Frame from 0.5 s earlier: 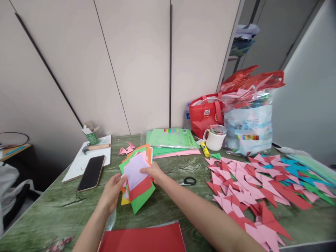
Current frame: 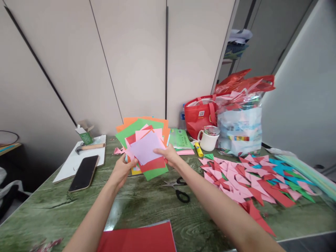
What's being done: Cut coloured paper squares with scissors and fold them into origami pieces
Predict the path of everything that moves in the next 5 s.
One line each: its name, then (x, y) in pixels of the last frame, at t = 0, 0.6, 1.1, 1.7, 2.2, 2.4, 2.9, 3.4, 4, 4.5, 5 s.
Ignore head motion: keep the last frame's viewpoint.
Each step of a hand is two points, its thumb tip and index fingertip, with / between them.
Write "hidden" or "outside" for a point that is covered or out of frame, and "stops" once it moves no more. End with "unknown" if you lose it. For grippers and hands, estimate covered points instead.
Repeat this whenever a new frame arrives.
lilac paper squares: (146, 148) (157, 159) (159, 155) (158, 155) (157, 158) (160, 164) (159, 161) (162, 165) (162, 164) (161, 168) (161, 165)
stack of coloured paper squares: (145, 146) (156, 155) (157, 151) (156, 151) (156, 153) (158, 159) (157, 157) (159, 161) (159, 159) (157, 164) (160, 160)
left hand: (139, 158)/(136, 151) (155, 162)/(149, 157) (156, 158)/(150, 155) (154, 158)/(150, 156) (156, 160)/(151, 153) (158, 162)/(153, 156) (157, 160)/(152, 155) (158, 162)/(154, 158) (157, 160)/(153, 156) (156, 161)/(154, 161) (156, 160)/(148, 151)
right hand: (153, 151)/(154, 143) (162, 161)/(163, 150) (163, 159)/(163, 146) (163, 155)/(164, 145) (164, 157)/(165, 145) (162, 159)/(163, 151) (161, 158)/(164, 148) (161, 160)/(167, 144) (162, 152)/(172, 136) (152, 149)/(151, 151) (173, 146)/(170, 145)

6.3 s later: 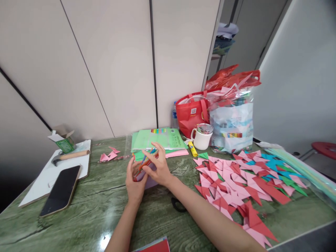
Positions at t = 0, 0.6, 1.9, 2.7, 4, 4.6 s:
stack of coloured paper squares: (146, 169) (146, 169) (152, 173) (154, 172) (153, 173) (151, 170)
left hand: (148, 170)/(134, 158) (148, 170)/(134, 158) (154, 173)/(140, 155) (154, 172)/(151, 162) (152, 171)/(149, 163) (151, 171)/(146, 163)
right hand: (143, 167)/(142, 152) (143, 169)/(142, 157) (150, 149)/(149, 149) (153, 148)/(152, 146) (151, 149)/(151, 147) (160, 149)/(157, 157)

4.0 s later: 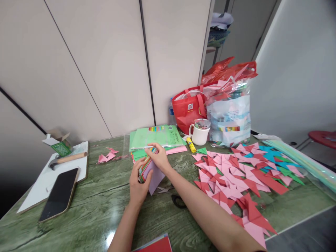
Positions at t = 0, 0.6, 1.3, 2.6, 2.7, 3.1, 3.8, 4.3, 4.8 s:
stack of coloured paper squares: (152, 173) (149, 170) (149, 167) (147, 168) (144, 167) (118, 155) (115, 173) stops
red-topped stack of paper rectangles: (155, 246) (155, 246) (155, 246) (155, 246) (155, 246) (155, 246) (155, 246) outside outside
pile of folded origami pieces: (241, 174) (241, 174) (241, 174) (241, 174) (241, 174) (241, 174) (241, 174) (250, 176) (250, 171)
left hand: (150, 171)/(146, 163) (149, 171)/(144, 163) (148, 168)/(135, 158) (143, 168)/(139, 161) (140, 168)/(135, 161) (100, 157)/(79, 150) (134, 176)/(134, 172) unknown
right hand: (148, 149)/(149, 146) (157, 148)/(155, 156) (159, 149)/(159, 157) (150, 155)/(154, 159) (145, 166)/(150, 161) (124, 158)/(124, 154) (139, 190)/(136, 178) (214, 211)/(205, 204) (187, 203)/(178, 188)

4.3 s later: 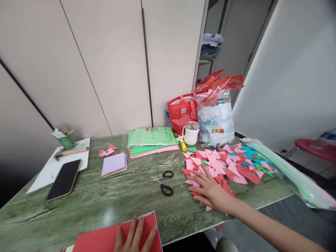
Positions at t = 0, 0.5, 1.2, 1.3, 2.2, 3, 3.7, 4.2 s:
black-handled scissors: (163, 181) (162, 181) (149, 160) stops
red-topped stack of paper rectangles: (131, 227) (117, 233) (138, 193) (148, 191) (150, 180) (151, 175) (151, 180) (150, 179)
pile of folded origami pieces: (223, 167) (223, 162) (222, 162) (221, 161) (217, 162) stops
right hand: (194, 196)/(188, 191) (173, 189)/(167, 177) (177, 170)/(173, 166) (180, 169)/(176, 165) (172, 167)/(168, 164) (169, 174)/(172, 160) (171, 173)/(171, 166) (171, 172)/(171, 163)

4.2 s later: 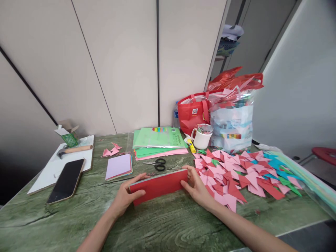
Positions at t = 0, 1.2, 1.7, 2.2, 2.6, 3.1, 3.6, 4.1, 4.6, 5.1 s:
pile of folded origami pieces: (240, 175) (241, 173) (240, 174) (239, 171) (239, 171) (242, 171) (234, 158) (237, 167) (239, 167) (241, 169)
left hand: (145, 190)/(146, 174) (151, 186)/(152, 177) stops
right hand: (182, 181)/(182, 170) (192, 185)/(189, 187) (217, 198)/(224, 180) (221, 172)/(228, 167) (211, 185)/(204, 170) (206, 175)/(201, 169) (242, 142)/(235, 133) (254, 162)/(253, 159) (222, 165)/(223, 155) (211, 175)/(210, 161)

